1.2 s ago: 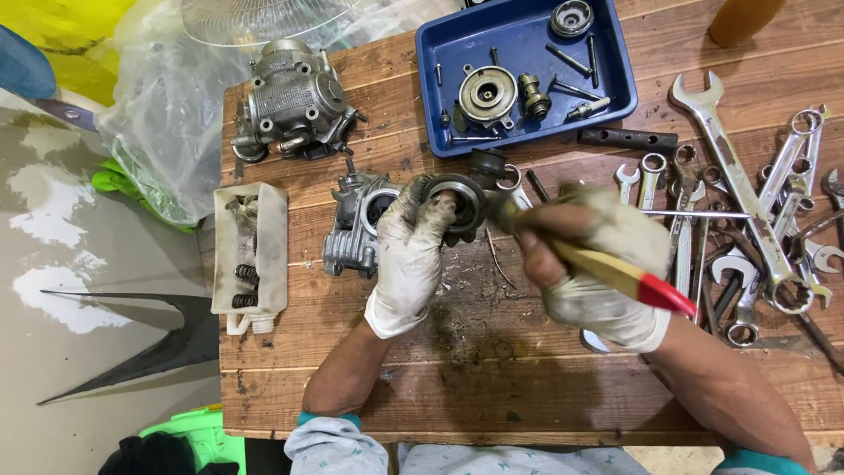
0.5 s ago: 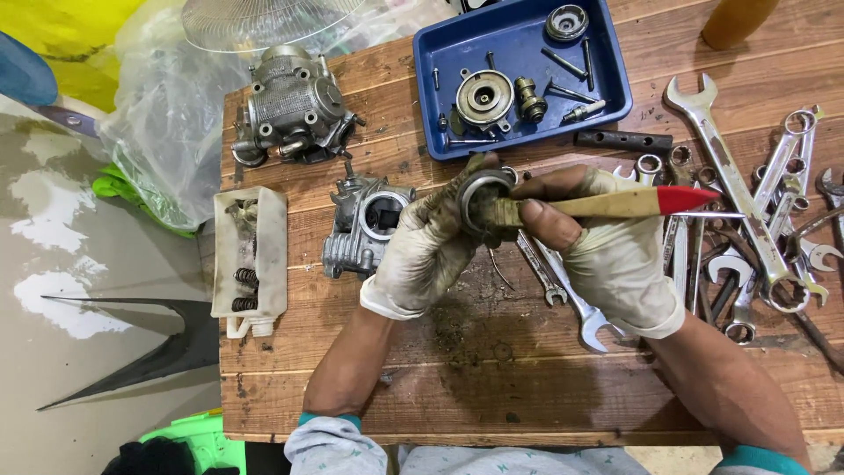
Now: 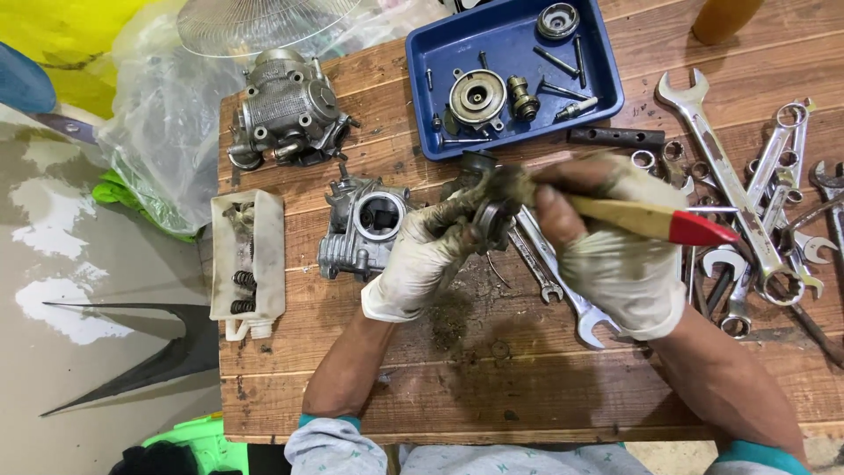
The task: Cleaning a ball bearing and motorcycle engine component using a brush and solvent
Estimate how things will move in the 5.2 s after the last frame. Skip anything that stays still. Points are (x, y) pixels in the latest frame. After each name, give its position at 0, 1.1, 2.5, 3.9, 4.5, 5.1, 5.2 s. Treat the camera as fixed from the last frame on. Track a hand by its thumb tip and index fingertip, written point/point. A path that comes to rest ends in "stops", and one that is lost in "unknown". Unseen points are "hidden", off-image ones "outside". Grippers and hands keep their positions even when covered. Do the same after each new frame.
wooden brush with red tip: (617, 214) (577, 273) (596, 249) (563, 204) (570, 213) stops
round metal engine cap: (492, 218) (464, 198) (473, 207) (429, 185) (411, 209) (393, 197) (388, 212)
left hand: (482, 233)/(493, 183) (441, 201)/(473, 166) (463, 221)/(467, 170) (401, 189)/(417, 161) (384, 205)/(394, 168) (296, 193)/(302, 157) (298, 197)/(311, 160)
right hand: (554, 202)/(545, 184) (517, 249)/(511, 231) (529, 219)/(529, 215) (561, 213)/(594, 245) (429, 232)/(400, 168) (399, 233)/(377, 160) (394, 247)/(367, 178)

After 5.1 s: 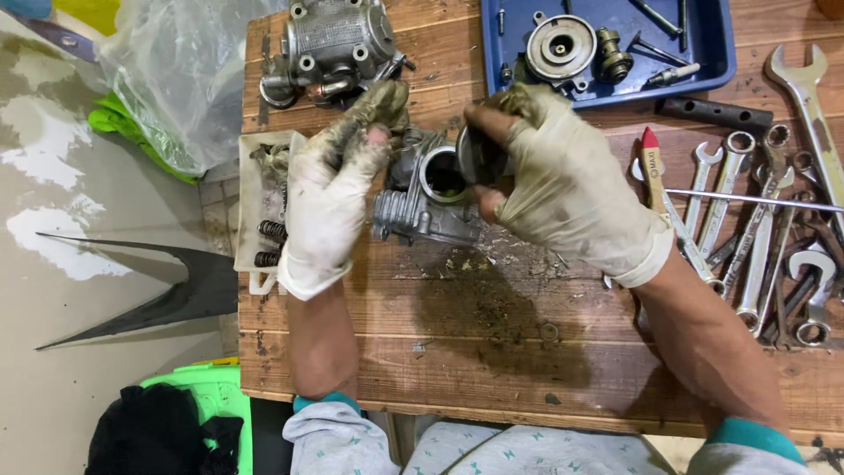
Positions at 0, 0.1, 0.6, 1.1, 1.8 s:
round metal engine cap: (480, 154) (467, 171) (443, 174) stops
left hand: (388, 135)/(390, 92) (390, 141)/(395, 98) (409, 152)/(421, 114) (417, 164)/(430, 138) (420, 168)/(431, 144)
right hand: (478, 197)/(470, 107) (468, 212)/(449, 128) (446, 209)/(423, 137) (437, 205)/(446, 135) (457, 210)/(426, 136)

